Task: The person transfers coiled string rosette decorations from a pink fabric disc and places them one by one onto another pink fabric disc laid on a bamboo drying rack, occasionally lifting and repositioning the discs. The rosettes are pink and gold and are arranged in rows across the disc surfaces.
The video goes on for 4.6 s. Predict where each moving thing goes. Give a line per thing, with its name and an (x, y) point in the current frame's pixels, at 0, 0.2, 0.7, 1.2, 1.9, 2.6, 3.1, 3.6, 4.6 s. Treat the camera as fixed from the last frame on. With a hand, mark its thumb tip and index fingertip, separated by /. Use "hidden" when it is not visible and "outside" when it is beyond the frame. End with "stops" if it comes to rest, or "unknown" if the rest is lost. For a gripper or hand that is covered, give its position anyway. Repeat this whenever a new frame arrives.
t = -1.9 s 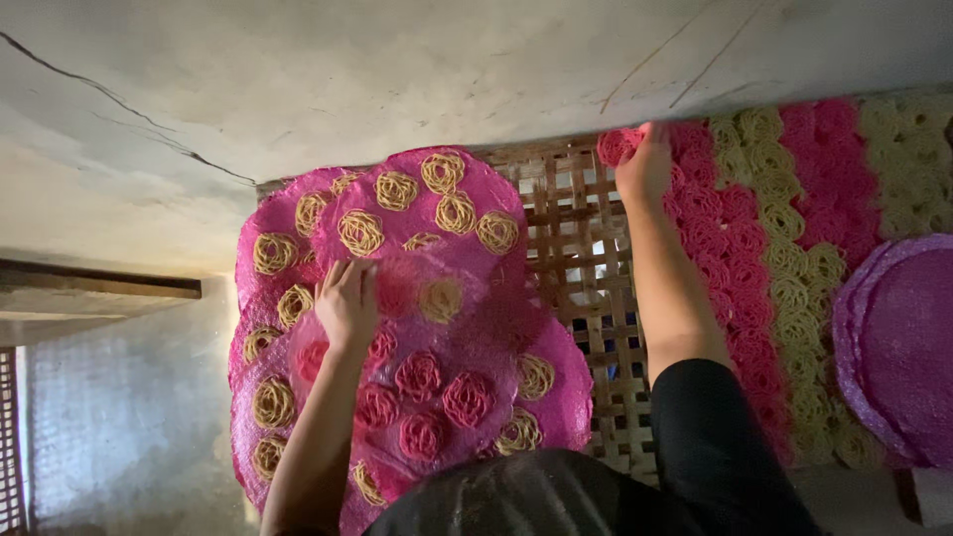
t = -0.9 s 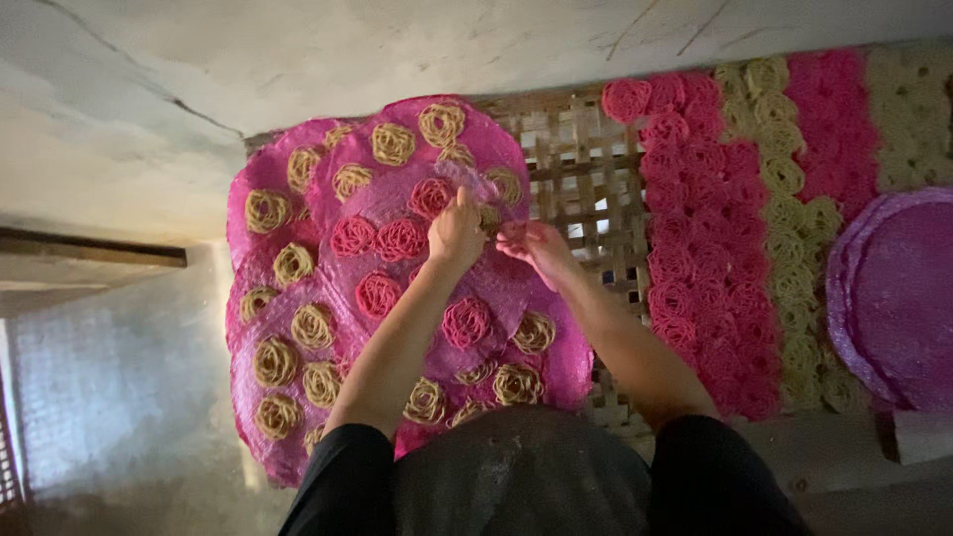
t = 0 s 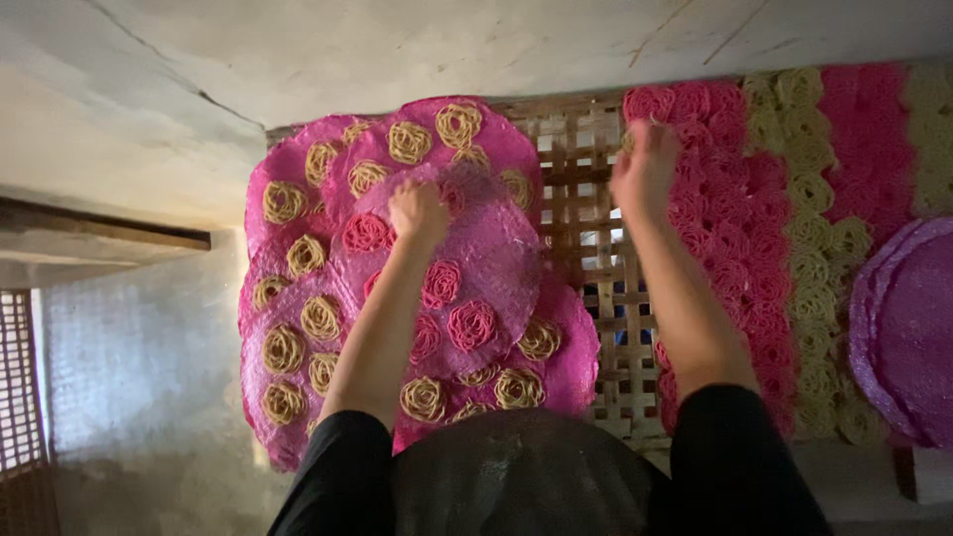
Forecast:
pink coiled rosette: (447, 197) (498, 208) (637, 176) (645, 171) stops
pink coiled rosette: (366, 232) (366, 232) (366, 232) (438, 224) (631, 201) (646, 202) stops
pink coiled rosette: (377, 264) (377, 264) (377, 264) (377, 264) (377, 264) (418, 251) (544, 267) (646, 237) (646, 231)
pink coiled rosette: (439, 283) (439, 283) (439, 283) (439, 283) (439, 283) (439, 283) (439, 283) (448, 292) (647, 262)
pale pink fabric disc: (435, 268) (435, 268) (445, 263) (458, 264) (444, 266) stops
left hand: (445, 203)/(427, 190) (495, 216)/(470, 189) (368, 244)/(335, 227) (411, 243)/(415, 236) (327, 228)/(308, 218) (450, 231)/(441, 216) (456, 268)/(447, 239) (453, 269)/(450, 248) (424, 307)/(406, 280)
right hand: (623, 156)/(629, 133) (524, 204)/(507, 206) (645, 166)/(649, 152) (430, 241)/(435, 213) (637, 197)/(645, 184) (482, 247)/(477, 238) (571, 252)/(569, 242) (654, 222)/(672, 203) (655, 247)/(676, 216)

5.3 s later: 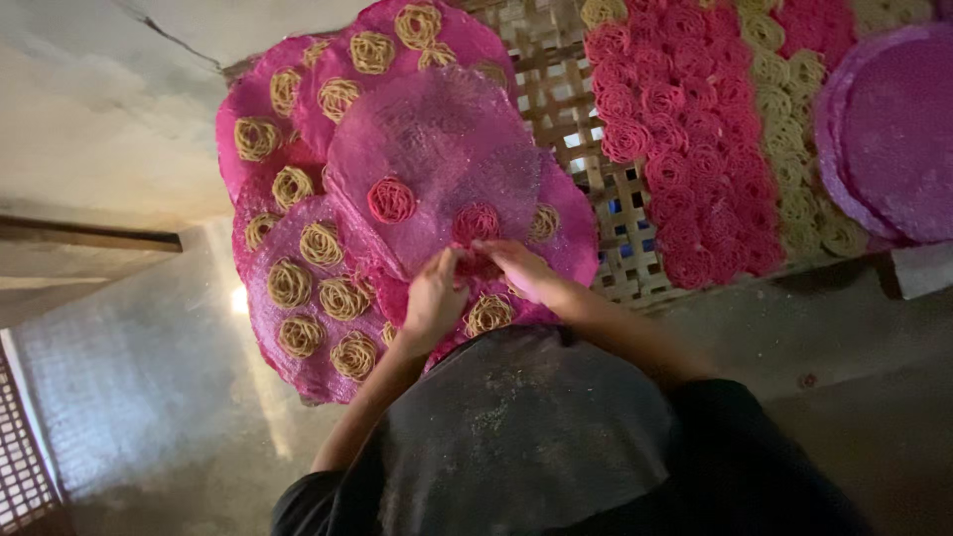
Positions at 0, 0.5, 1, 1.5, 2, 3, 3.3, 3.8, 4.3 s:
pink coiled rosette: (474, 264) (621, 174) (627, 173) (627, 173) (627, 173) hidden hidden hidden hidden
pink coiled rosette: (476, 226) (479, 223) (522, 258) (629, 200) stops
pink coiled rosette: (392, 199) (392, 199) (392, 199) (392, 199) (474, 212) (630, 236) (632, 238) stops
pale pink fabric disc: (432, 176) (432, 176) (432, 176) (437, 179) (463, 173) (439, 201) (543, 163) outside (884, 146)
left hand: (463, 278)/(458, 254) (481, 235)/(470, 201) (507, 262)/(498, 248) (366, 219)/(329, 199) (391, 194)/(387, 178) (359, 215)/(344, 205) (519, 228)/(526, 197) (539, 234)/(529, 216) (500, 218)/(478, 195)
right hand: (481, 246)/(468, 256) (622, 165)/(630, 151) (525, 239)/(509, 247) (629, 193)/(639, 180) (463, 222)/(468, 193) (639, 225)/(652, 213) (556, 243)/(549, 209) outside (813, 171)/(838, 163)

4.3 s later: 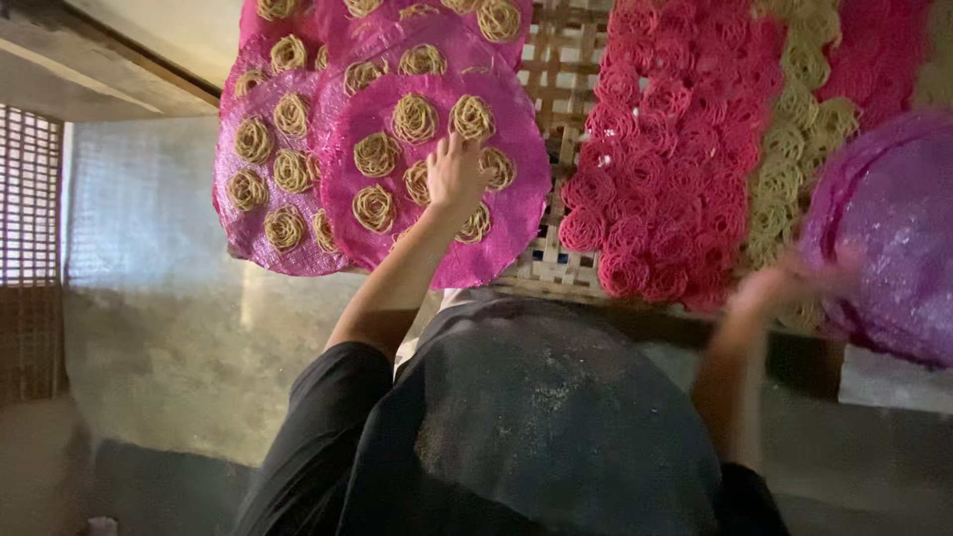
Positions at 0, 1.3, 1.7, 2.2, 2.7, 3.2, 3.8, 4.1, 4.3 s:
bright pink fabric disc: (435, 179) (435, 179) (429, 174) (416, 117) (416, 102) stops
gold coiled rosette: (472, 118) (472, 118) (489, 121) (573, 62) outside outside stops
gold coiled rosette: (415, 118) (415, 118) (415, 118) (415, 118) (415, 118) (440, 37) outside stops
gold coiled rosette: (375, 155) (375, 155) (375, 155) (375, 155) (375, 155) (375, 155) (375, 155) (380, 54) (380, 52)
left hand: (489, 173)/(477, 144) (406, 176)/(389, 150) (391, 139)/(381, 120) (379, 57)/(381, 50) (440, 88)/(423, 58) (451, 74)/(450, 69) (386, 94)/(368, 69) (396, 101)/(371, 99) (390, 85)/(387, 75)
right hand: (819, 244)/(852, 247) (541, 223)/(552, 198) (496, 154)/(498, 141) (609, 50)/(609, 48) outside (504, 67)/(506, 66) (614, 12)/outside (619, 18)/outside (558, 42)/(566, 20)

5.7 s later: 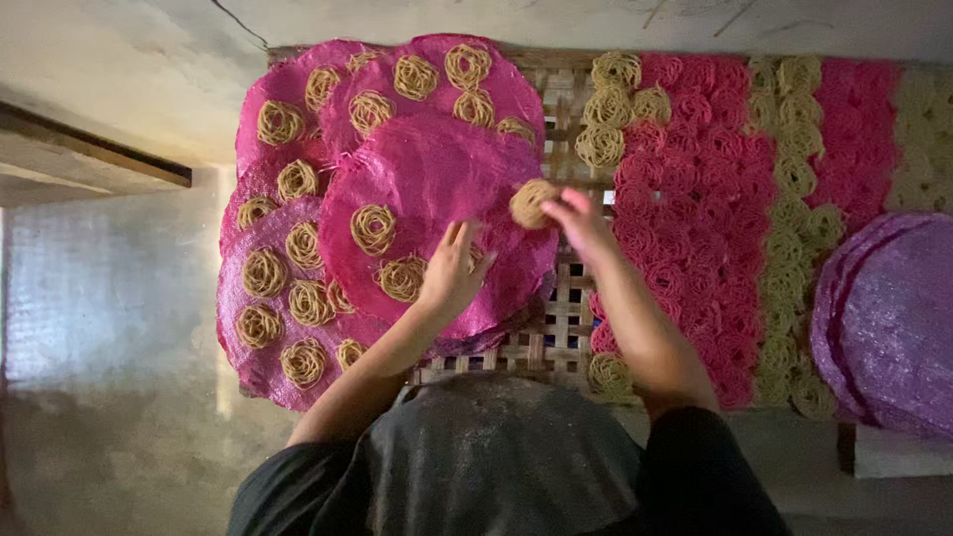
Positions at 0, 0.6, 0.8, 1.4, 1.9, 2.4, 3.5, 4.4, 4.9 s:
bright pink fabric disc: (436, 228) (436, 228) (436, 228) (436, 228) (436, 228) (436, 228) (436, 228) (182, 217) (859, 253)
gold coiled rosette: (533, 204) (596, 175) stops
gold coiled rosette: (474, 262) (467, 268) (505, 272) (593, 206) stops
gold coiled rosette: (372, 228) (372, 228) (372, 228) (376, 227) (468, 258) (583, 250) (590, 245) stops
gold coiled rosette: (404, 277) (404, 277) (404, 277) (404, 277) (404, 277) (407, 277) (573, 279) (581, 278) (581, 278)
left hand: (490, 258)/(477, 231) (465, 259)/(453, 256) (514, 273)/(500, 245) (372, 225)/(349, 220) (475, 257)/(465, 241) (396, 280)/(385, 255) (500, 321)/(493, 287) (171, 232)/(148, 211) (484, 267)/(484, 230)
right hand: (545, 205)/(544, 201) (580, 196)/(589, 183) (525, 256)/(509, 265) (600, 209)/(617, 181) (476, 230)/(459, 240) (586, 247)/(598, 241) (585, 282)/(595, 265) (488, 267)/(484, 228) (926, 280)/(931, 270)

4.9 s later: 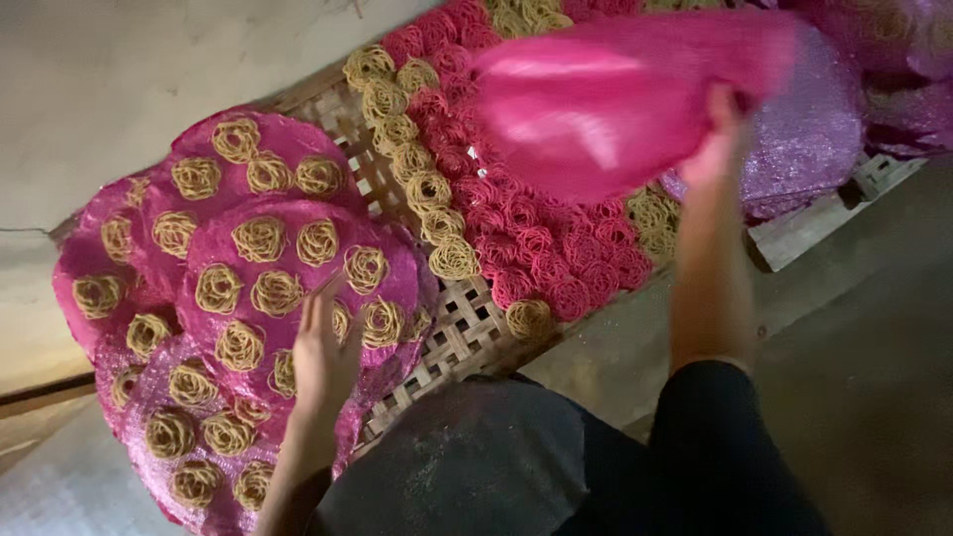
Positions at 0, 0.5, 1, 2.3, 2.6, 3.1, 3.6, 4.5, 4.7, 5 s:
bright pink fabric disc: (625, 101) (742, 132) stops
bright pink fabric disc: (298, 305) (298, 305) (298, 305) (298, 305) (298, 305) (298, 305) (298, 305) (307, 293) (266, 242) (280, 221)
gold coiled rosette: (363, 268) (363, 268) (377, 260) (484, 276) (484, 276) (484, 276) (484, 276) hidden hidden hidden
gold coiled rosette: (381, 322) (381, 322) (381, 322) (480, 326) (497, 309) (492, 318) (492, 318) (492, 318) (492, 318) hidden
gold coiled rosette: (337, 322) (337, 322) (337, 322) (337, 322) (337, 322) (426, 345) (506, 342) (519, 340) stops
pink fabric disc with gold rosettes: (238, 186) (238, 186) (238, 186) (238, 186) (238, 186) (238, 186) (238, 186) (238, 186) (250, 192) (267, 200)
left hand: (366, 302)/(344, 272) (360, 299)/(338, 271) (389, 258)/(378, 254) (396, 313)/(365, 282) (341, 300)/(323, 284) (432, 352)/(424, 329) (322, 324)/(304, 307) (257, 315)/(243, 313) (213, 277)/(201, 274) (228, 272)/(197, 274)
right hand: (717, 83)/(723, 72) (671, 145)/(702, 120) (428, 260)/(422, 256) (491, 317)/(493, 307) (507, 300)/(508, 275) (464, 331)/(455, 331) (521, 327)/(529, 300) (401, 234)/(410, 222) (360, 160)/(375, 160) (373, 165)/(389, 130)

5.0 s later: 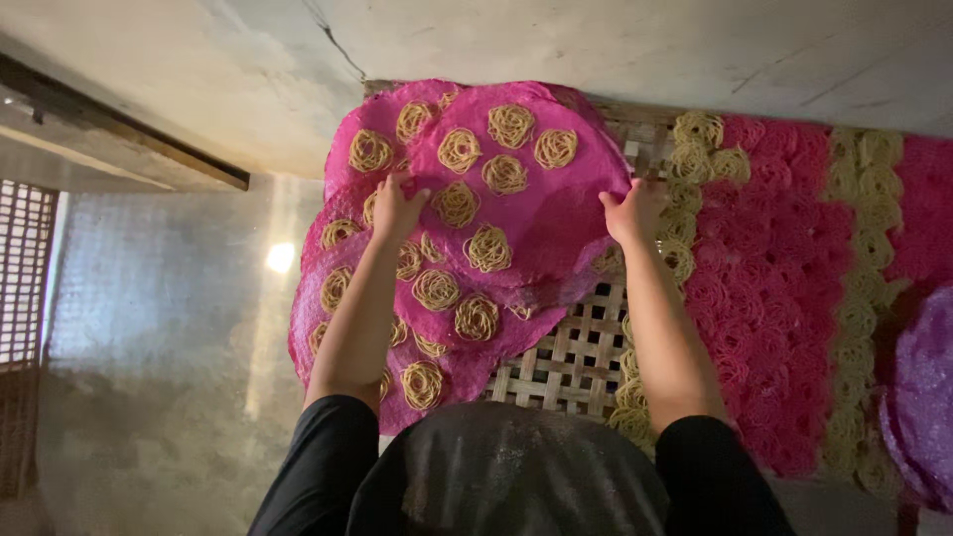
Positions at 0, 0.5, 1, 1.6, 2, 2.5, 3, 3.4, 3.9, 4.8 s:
bright pink fabric disc: (517, 186) (527, 183) (467, 211) stops
gold coiled rosette: (555, 147) (555, 147) (555, 147) (550, 131) (652, 126) stops
gold coiled rosette: (509, 125) (509, 125) (509, 125) (509, 125) (454, 145) (532, 154) (644, 160) stops
gold coiled rosette: (505, 174) (505, 174) (505, 174) (505, 174) (505, 174) (505, 174) (451, 195) (507, 208) (639, 191) (643, 186)
gold coiled rosette: (459, 149) (459, 149) (459, 149) (459, 149) (459, 149) (459, 149) (459, 149) (459, 149) (413, 166) (617, 221)
gold coiled rosette: (454, 204) (454, 204) (454, 204) (454, 204) (454, 204) (454, 204) (454, 204) (454, 204) (454, 204) (410, 215)
pink fabric disc with gold rosettes: (518, 164) (527, 186) (451, 195) hidden hidden hidden hidden hidden hidden hidden
left hand: (432, 188)/(408, 171) (444, 176)/(439, 163) (384, 223)/(358, 204) (436, 197)/(433, 180) (443, 147)/(426, 131) (520, 160)/(512, 147) (442, 199)/(435, 178) (506, 210)/(502, 205) (414, 179)/(382, 152) (412, 209)/(401, 179)
right hand: (600, 189)/(636, 172) (603, 175)/(606, 167) (525, 182)/(538, 160) (563, 109)/(559, 111) (656, 119)/(663, 102) (559, 154)/(544, 158) (647, 156)/(656, 140) (566, 196)/(545, 204) (634, 191)/(638, 173) (618, 222)/(622, 209)

